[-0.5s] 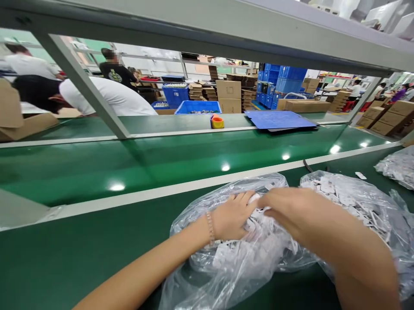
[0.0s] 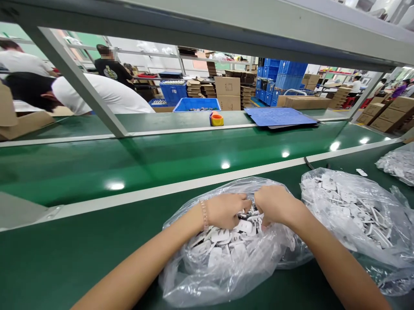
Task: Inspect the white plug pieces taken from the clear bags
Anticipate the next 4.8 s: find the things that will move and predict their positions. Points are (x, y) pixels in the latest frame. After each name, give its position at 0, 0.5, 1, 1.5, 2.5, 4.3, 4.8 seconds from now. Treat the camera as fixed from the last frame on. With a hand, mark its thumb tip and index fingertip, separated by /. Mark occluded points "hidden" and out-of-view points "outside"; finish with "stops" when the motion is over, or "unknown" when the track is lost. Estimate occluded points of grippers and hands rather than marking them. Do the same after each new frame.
white plug piece: hidden hidden hidden (267, 208) (255, 203) (372, 171) hidden
left hand: (233, 220)/(244, 217) (230, 214)/(234, 213) (248, 214)/(247, 204) (247, 197)/(243, 208) (239, 196)/(248, 201) unknown
right hand: (250, 218)/(256, 211) (267, 214)/(269, 210) (260, 221)/(257, 205) (266, 218)/(262, 216) (260, 191)/(256, 192) (371, 171)/(371, 171) (387, 181)/(384, 166)

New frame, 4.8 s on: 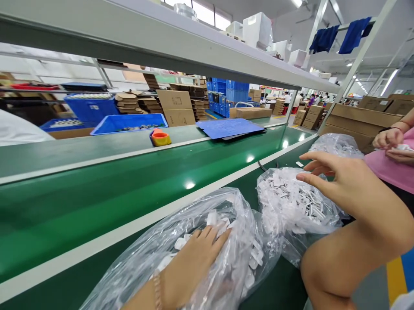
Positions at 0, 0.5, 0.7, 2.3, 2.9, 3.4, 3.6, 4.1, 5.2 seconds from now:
handful of white plug pieces: hidden (214, 266) (176, 229) (194, 253) (130, 253) hidden hidden hidden (74, 298)
white plug piece: hidden hidden hidden (207, 201) (196, 198) (146, 271) (148, 267) (155, 264) (294, 168)
left hand: (233, 279)/(233, 230) (222, 259)/(226, 255) (185, 232)/(192, 232) (205, 249)/(221, 235) (174, 232)/(165, 241) (133, 283)/outside (133, 277)/(127, 303) (137, 265)/(124, 289) (145, 252)/(138, 268)
right hand: (301, 174)/(299, 162) (221, 276)/(227, 271) (236, 261)/(240, 249) (221, 199)/(207, 203) (201, 207)/(197, 184) (167, 268)/(146, 253) (160, 264)/(140, 251) (170, 274)/(154, 275) (293, 174)/(290, 164)

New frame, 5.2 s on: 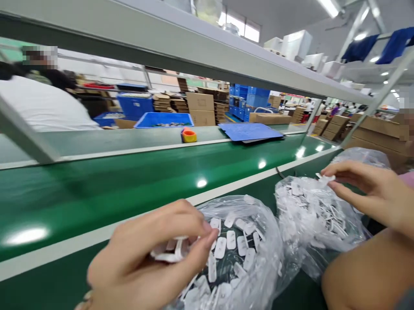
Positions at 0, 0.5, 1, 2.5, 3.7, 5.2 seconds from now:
handful of white plug pieces: (172, 250) (189, 230) (196, 220) (187, 266) (186, 257) (189, 245)
white plug piece: hidden hidden hidden (246, 223) (244, 222) (320, 179)
right hand: (324, 184)/(321, 174) (224, 232)/(215, 228) (204, 226)/(202, 224) (238, 207)/(240, 203) (234, 211)/(236, 207) (236, 230)/(227, 240)

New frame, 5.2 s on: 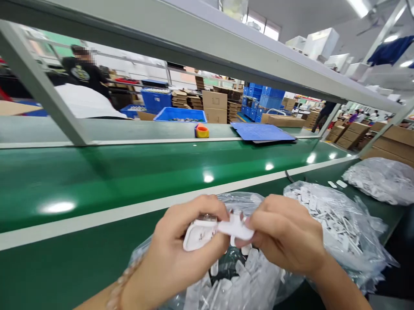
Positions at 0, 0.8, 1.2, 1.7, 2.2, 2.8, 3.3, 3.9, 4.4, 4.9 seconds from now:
handful of white plug pieces: (201, 233) (212, 213) (219, 225) (178, 261) (190, 252) (188, 242) (186, 234) (194, 216) (210, 235) (203, 212)
white plug piece: (235, 228) (222, 224) (230, 221) (249, 219) (239, 230) (241, 227) (237, 236) hidden hidden hidden
white plug piece: hidden hidden hidden hidden hidden hidden hidden hidden (231, 210) (258, 209)
left hand: (229, 223)/(227, 227) (219, 189)/(220, 198) (226, 192)/(226, 200) (223, 243)/(214, 262) (215, 249)/(223, 254) (217, 245)/(223, 243) (220, 233)/(223, 228) (228, 205)/(215, 216) (230, 190)/(233, 211) (229, 211)/(226, 212)
right hand: (248, 226)/(238, 234) (217, 248)/(220, 236) (242, 214)/(236, 221) (251, 212)/(245, 218) (257, 222)/(248, 235) (253, 223)/(267, 242) (257, 230)/(299, 281) (334, 191)/(335, 184) (230, 228)/(224, 223) (252, 193)/(252, 215)

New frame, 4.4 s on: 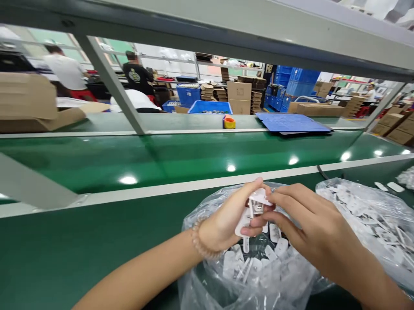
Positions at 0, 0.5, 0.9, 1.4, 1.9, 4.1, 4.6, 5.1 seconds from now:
handful of white plug pieces: (249, 215) (247, 194) (247, 197) (246, 201) (245, 206) hidden (246, 251) (245, 254)
white plug piece: (261, 197) (288, 200) (283, 219) (281, 205) (280, 206) (284, 192) stops
left hand: (268, 177)/(270, 197) (275, 195)/(266, 197) (282, 229)/(278, 222) (256, 199)/(267, 197) (258, 199)/(265, 197) unknown
right hand: (270, 213)/(264, 207) (294, 181)/(292, 204) (276, 194)/(278, 224) (292, 191)/(299, 216) (295, 196)/(298, 222) (242, 238)/(245, 231) (251, 243)/(246, 240) (260, 238)/(253, 240)

